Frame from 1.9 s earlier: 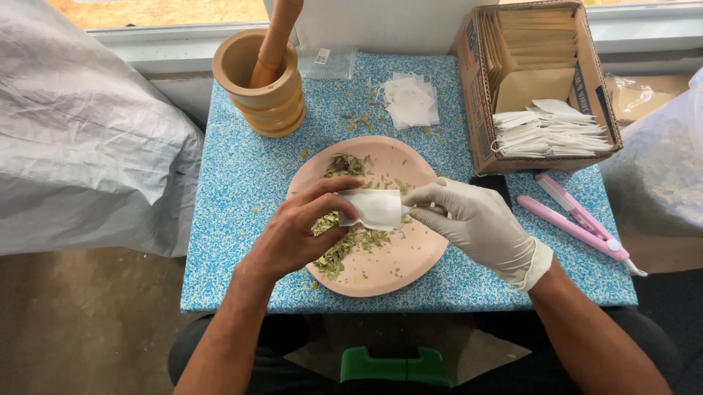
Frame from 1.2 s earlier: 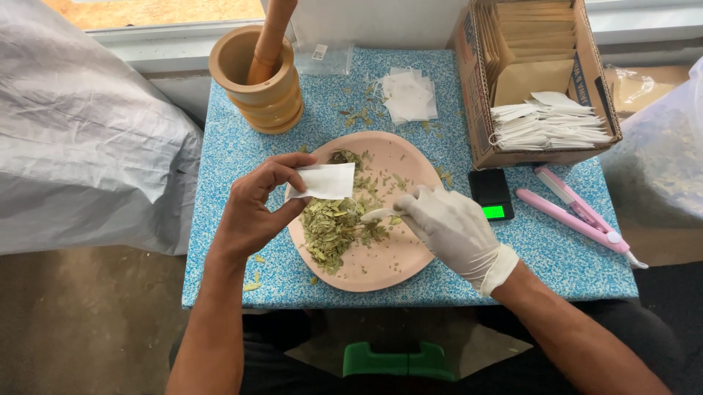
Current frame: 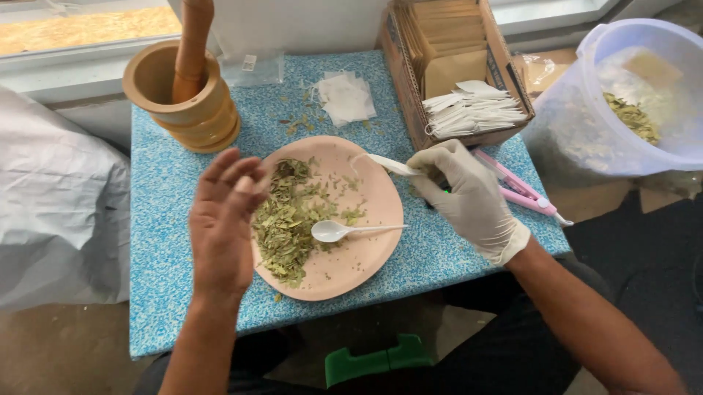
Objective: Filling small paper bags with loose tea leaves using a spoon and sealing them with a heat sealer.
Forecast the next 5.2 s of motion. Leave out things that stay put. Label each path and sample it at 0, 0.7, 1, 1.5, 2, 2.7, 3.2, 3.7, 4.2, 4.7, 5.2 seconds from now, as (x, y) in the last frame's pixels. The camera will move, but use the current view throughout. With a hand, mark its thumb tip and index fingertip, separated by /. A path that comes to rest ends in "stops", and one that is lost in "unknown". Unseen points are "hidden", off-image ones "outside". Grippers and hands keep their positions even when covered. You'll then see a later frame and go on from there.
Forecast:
filled white tea bag: (393, 166) (424, 182) (424, 182) (424, 182) (424, 182) (424, 182) (424, 182) (420, 176) (361, 197) (280, 177) (308, 178)
left hand: (250, 183)/(238, 151) (225, 182)/(207, 152) (237, 178)/(252, 166) (252, 176)/(275, 165) (251, 171)/(263, 152) (247, 178)/(241, 151) (243, 172)/(223, 136) (235, 174)/(220, 135) (350, 234)/(345, 182) (282, 197)/(285, 174) (295, 188)/(311, 173)
right hand: (411, 179)/(410, 167) (467, 177)/(449, 156) (472, 74)/(455, 69) (456, 83)/(447, 83) (445, 93)/(439, 92) (432, 142)/(424, 134) (421, 200)/(424, 180) (421, 189)/(432, 189) (380, 193)/(377, 181) (483, 185)/(503, 152) (522, 206)/(523, 189)

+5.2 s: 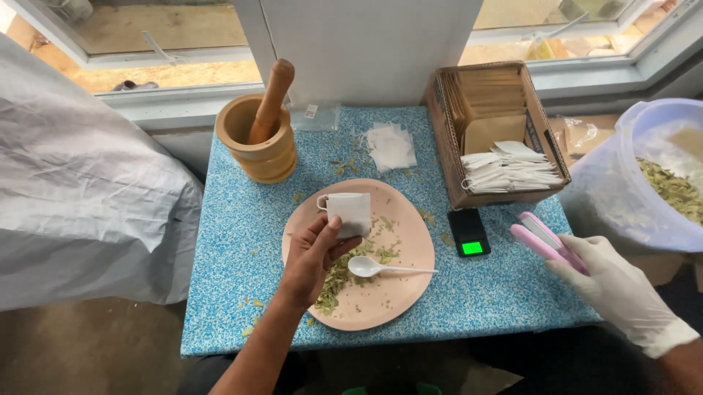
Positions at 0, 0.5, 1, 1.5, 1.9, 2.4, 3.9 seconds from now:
filled white tea bag: (348, 214) (374, 227) (386, 246) (384, 248) (379, 248) hidden hidden
pink heat sealer: (552, 248) (431, 232) (422, 219) (426, 220) (430, 227) (424, 228) (405, 230)
left hand: (337, 223)/(351, 210) (358, 240)/(366, 204) (371, 250)/(381, 217) (376, 250)/(384, 226) (369, 246)/(367, 223) (369, 246)/(367, 221) (344, 229)/(349, 214)
right hand: (550, 261)/(553, 245) (420, 252)/(418, 209) (406, 243)/(400, 215) (410, 243)/(403, 220) (409, 248)/(398, 221) stops

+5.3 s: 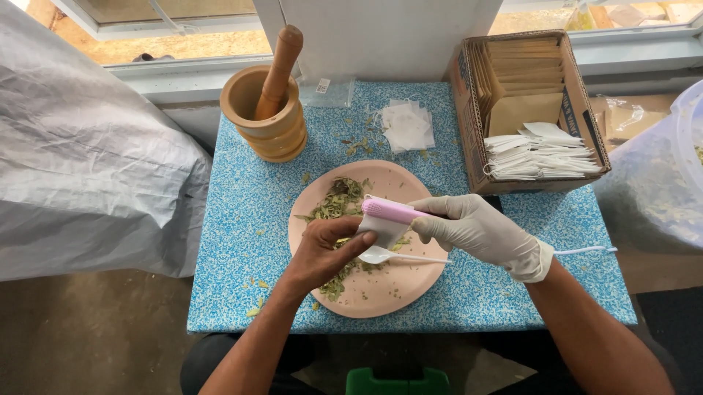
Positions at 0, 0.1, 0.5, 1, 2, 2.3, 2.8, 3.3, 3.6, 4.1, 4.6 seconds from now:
right hand: (409, 221)/(402, 210) (411, 220)/(404, 208) (404, 224)/(401, 198) (406, 224)/(404, 197) (401, 221)/(400, 196) (401, 222)/(399, 196) (400, 225)/(398, 198) (400, 230)/(396, 200) (398, 233)/(394, 206) stops

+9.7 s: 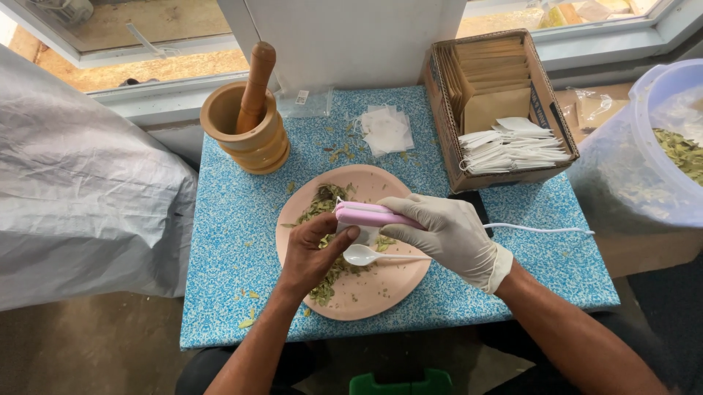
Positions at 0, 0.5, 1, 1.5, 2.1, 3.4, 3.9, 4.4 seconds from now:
filled white tea bag: (361, 233) (361, 222) (348, 212) (345, 210) (343, 210) (374, 238) (395, 221) (489, 100)
pink heat sealer: (388, 216) (427, 228) (543, 223) (549, 222) (549, 222) (558, 232) stops
left hand: (361, 232)/(359, 224) (362, 233)/(360, 228) (346, 227)/(347, 221) (344, 225)/(345, 218) (343, 223)/(342, 222) (372, 252)/(371, 246) (371, 246)/(372, 230) (344, 223)/(351, 213)
right hand: (385, 230)/(380, 204) (417, 246)/(416, 204) (537, 242)/(538, 205) (541, 240)/(551, 204) (536, 239)/(553, 203) (370, 244)/(351, 196) (408, 214)/(394, 208) (503, 91)/(504, 83)

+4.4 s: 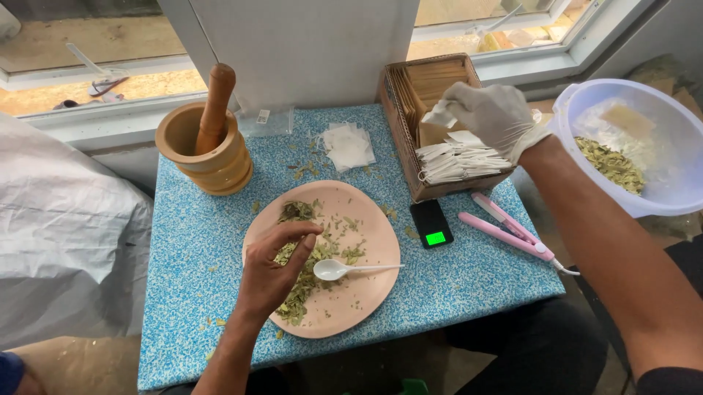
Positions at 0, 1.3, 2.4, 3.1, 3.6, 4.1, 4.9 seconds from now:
empty white tea bag: hidden (343, 152) (323, 235) (297, 228) (310, 226) (334, 227) (338, 233)
left hand: (313, 237)/(320, 227) (277, 226)/(287, 214) (319, 248)/(318, 217) (305, 217)/(294, 217) (325, 224)/(311, 223) (337, 242)/(317, 199) (343, 246)/(327, 248)
right hand: (452, 106)/(451, 100) (346, 176)/(347, 154) (342, 223)/(312, 194) (328, 250)/(333, 222) (326, 235)/(324, 232) (350, 225)/(345, 235) (343, 230)/(350, 252)

